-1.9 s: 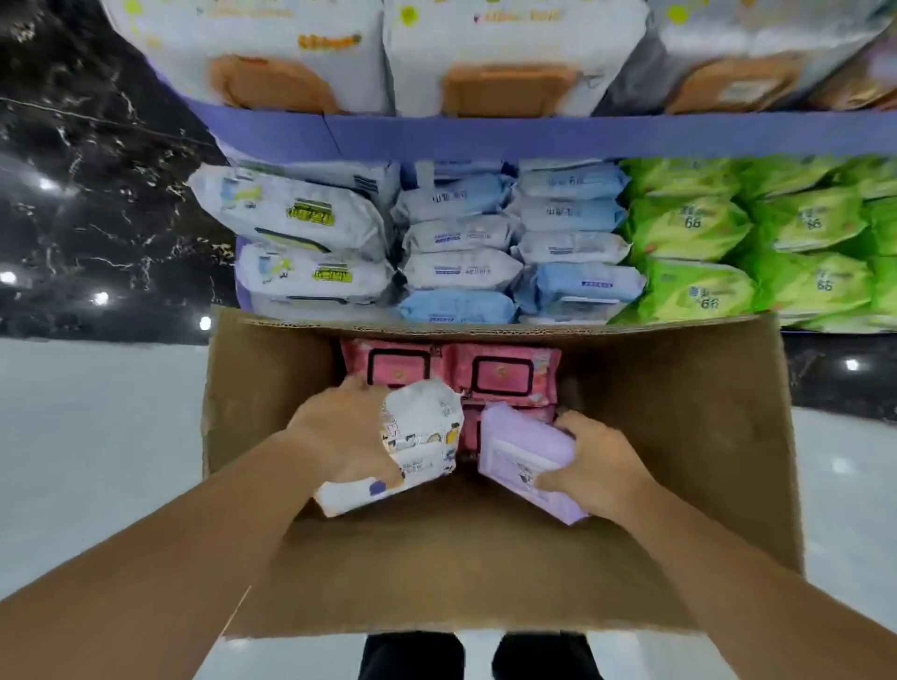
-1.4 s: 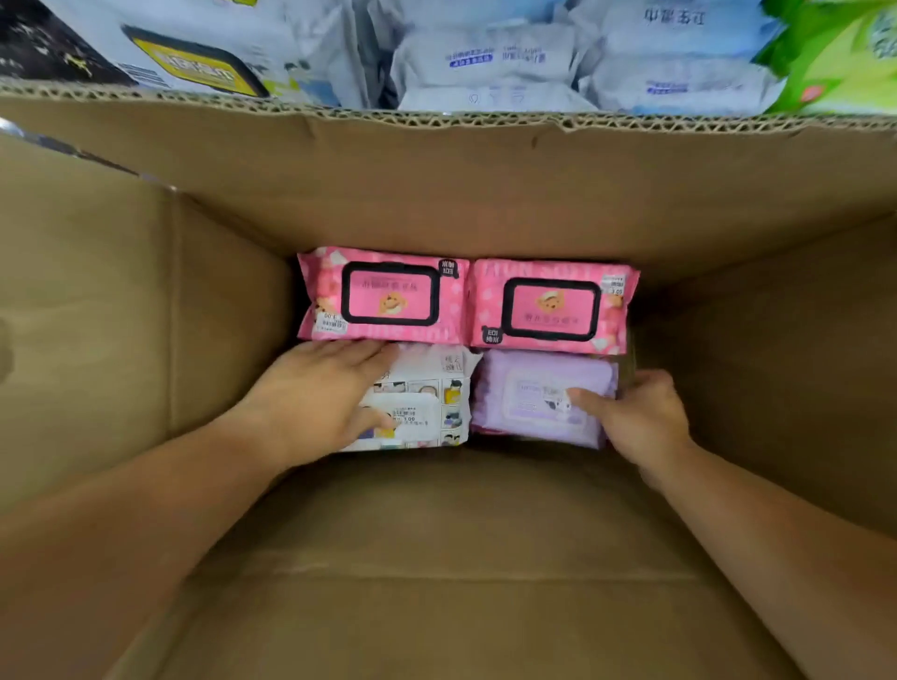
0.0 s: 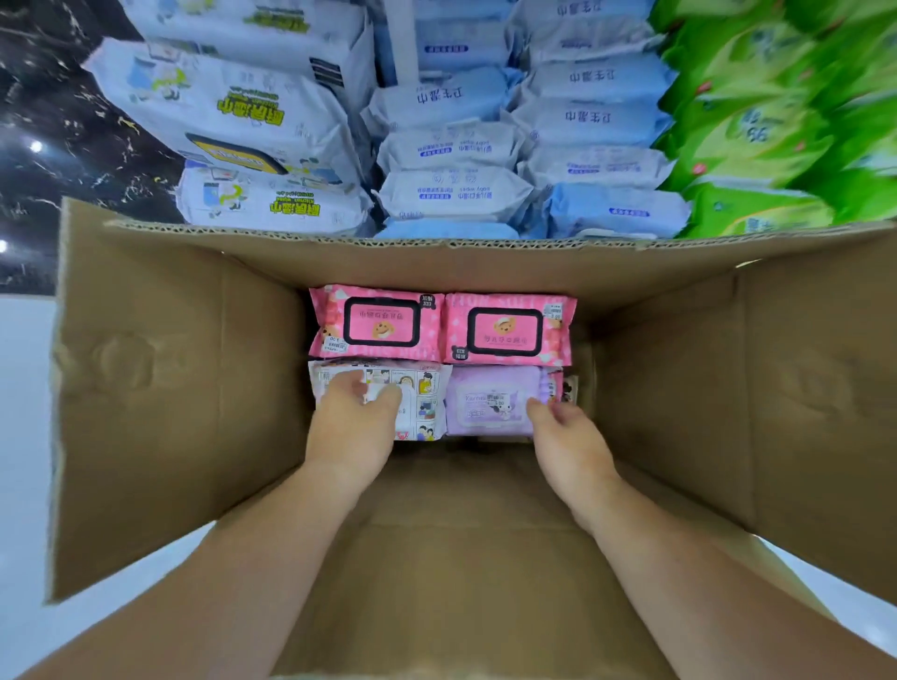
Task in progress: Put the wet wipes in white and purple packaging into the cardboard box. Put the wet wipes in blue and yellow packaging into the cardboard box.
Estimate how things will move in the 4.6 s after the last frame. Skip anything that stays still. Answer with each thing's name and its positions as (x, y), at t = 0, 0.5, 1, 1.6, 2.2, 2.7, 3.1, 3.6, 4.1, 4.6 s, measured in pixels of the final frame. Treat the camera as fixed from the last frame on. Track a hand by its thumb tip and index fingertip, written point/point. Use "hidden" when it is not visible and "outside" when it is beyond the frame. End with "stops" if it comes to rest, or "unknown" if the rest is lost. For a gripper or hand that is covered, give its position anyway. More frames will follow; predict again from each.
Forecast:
left hand: (393, 388)/(382, 379) (568, 408)/(552, 368) unknown
right hand: (533, 399)/(537, 408) outside unknown

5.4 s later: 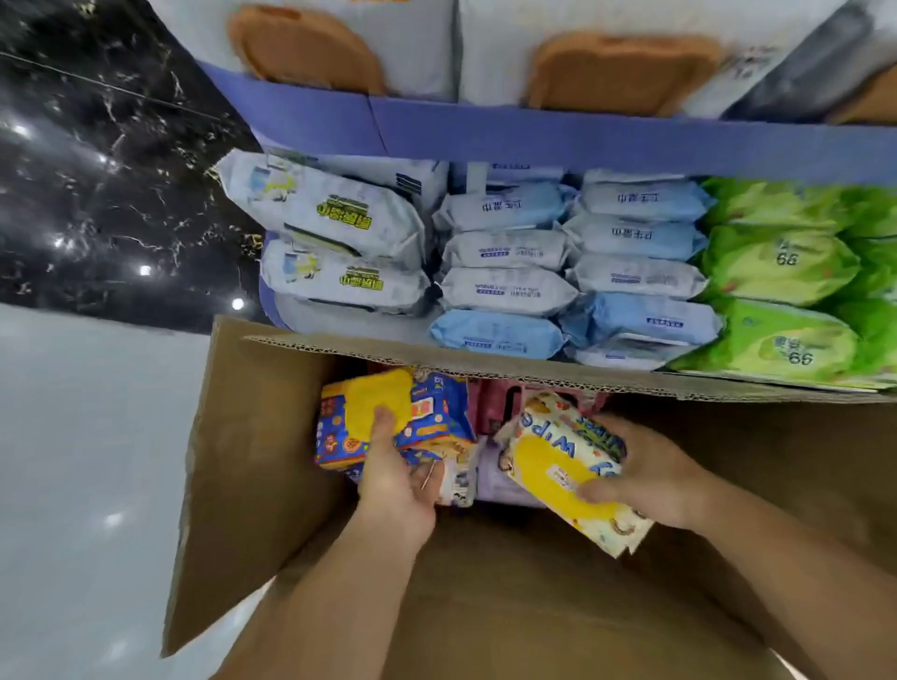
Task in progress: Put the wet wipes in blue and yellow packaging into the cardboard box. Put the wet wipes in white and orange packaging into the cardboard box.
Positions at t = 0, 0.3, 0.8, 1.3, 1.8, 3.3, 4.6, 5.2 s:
blue wipes pack with yellow lid: (395, 418) (401, 391) (400, 391) (411, 397) stops
cream Baby Wipes pack with yellow lid: (575, 471) (533, 420) (532, 409) stops
left hand: (398, 398)/(417, 417) (408, 391)/(409, 393) (416, 394)/(423, 418) (511, 476)/(527, 514) unknown
right hand: (574, 500)/(575, 417) (533, 422)/(560, 380) (562, 391)/(576, 400) (693, 466)/(664, 482) unknown

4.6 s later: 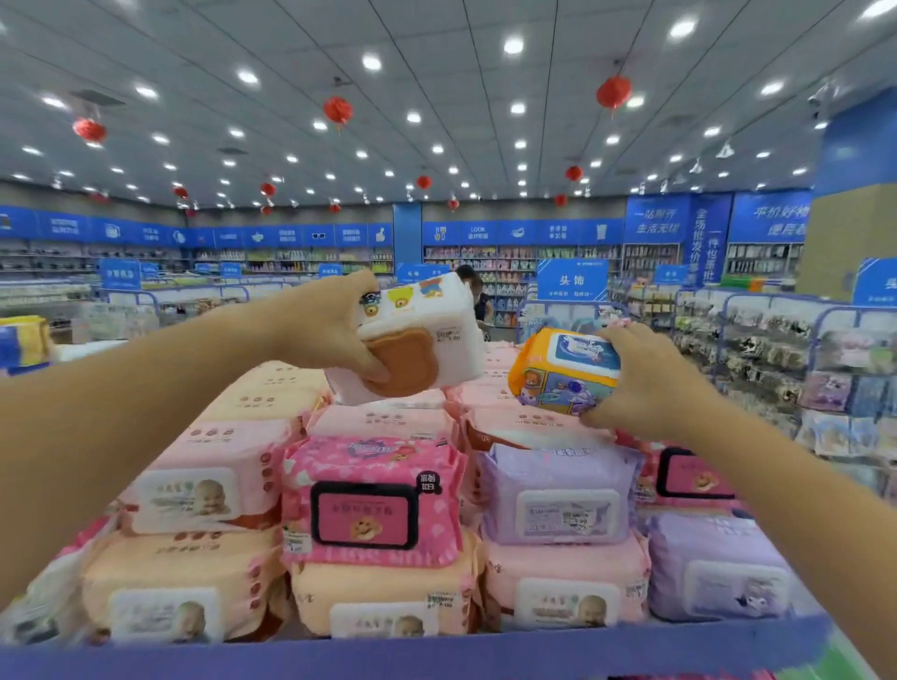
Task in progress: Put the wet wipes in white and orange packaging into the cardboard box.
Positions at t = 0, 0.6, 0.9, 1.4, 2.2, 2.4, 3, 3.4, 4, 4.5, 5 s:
orange wipes pack with blue label: (568, 372) outside hidden hidden hidden hidden hidden hidden hidden hidden hidden
right hand: (574, 422)/(590, 350) outside unknown

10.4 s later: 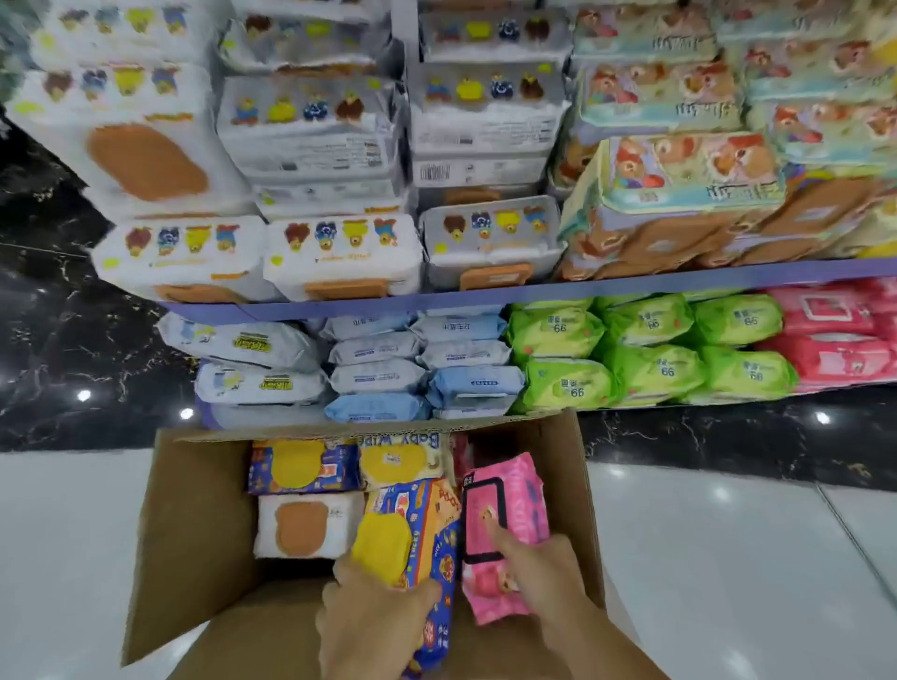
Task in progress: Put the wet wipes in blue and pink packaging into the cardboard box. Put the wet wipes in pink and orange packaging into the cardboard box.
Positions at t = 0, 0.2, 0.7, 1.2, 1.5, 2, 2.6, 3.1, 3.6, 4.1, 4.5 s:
blue wipes pack with yellow lid: (406, 561) (418, 544) (423, 536) (501, 528) (498, 481) (493, 465) (497, 474) stops
pink wipes pack with black-rimmed lid: (503, 536) (496, 515) (495, 469) (493, 447) hidden hidden hidden hidden hidden hidden hidden
left hand: (443, 574)/(365, 561) (444, 564)/(373, 520) (449, 548)/(404, 515) (507, 560)/(490, 510) (446, 533)/(443, 500) (390, 547)/(391, 531) (488, 519)/(496, 518) unknown
right hand: (474, 521)/(511, 537) (472, 504)/(508, 522) (486, 491)/(486, 495) (479, 513)/(501, 504) (471, 471)/(509, 466) (474, 482)/(497, 470) (661, 602)/(640, 560) unknown

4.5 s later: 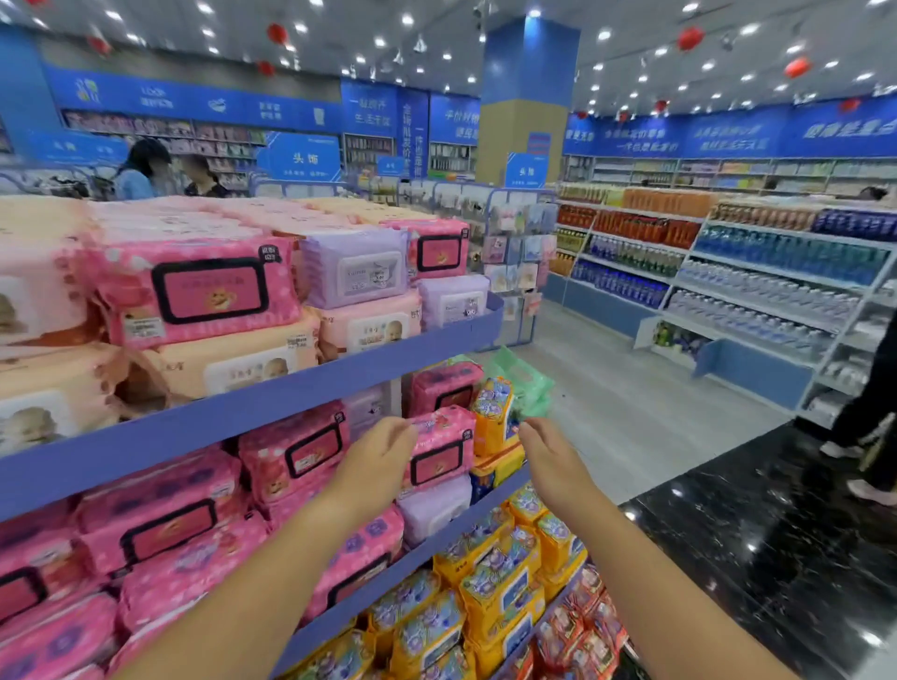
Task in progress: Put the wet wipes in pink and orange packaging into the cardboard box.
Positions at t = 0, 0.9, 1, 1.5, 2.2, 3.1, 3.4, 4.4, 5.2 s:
pink wipes pack with black-rimmed lid: (437, 446) (431, 448) (410, 471) outside hidden hidden hidden hidden hidden
orange wipes pack with blue label: (493, 415) (482, 416) (469, 426) outside hidden hidden hidden hidden hidden
left hand: (415, 426)/(419, 427) (449, 459)/(396, 429) (434, 469)/(384, 451) outside unknown
right hand: (522, 420)/(517, 419) (469, 415)/(469, 425) (463, 427)/(458, 434) outside unknown

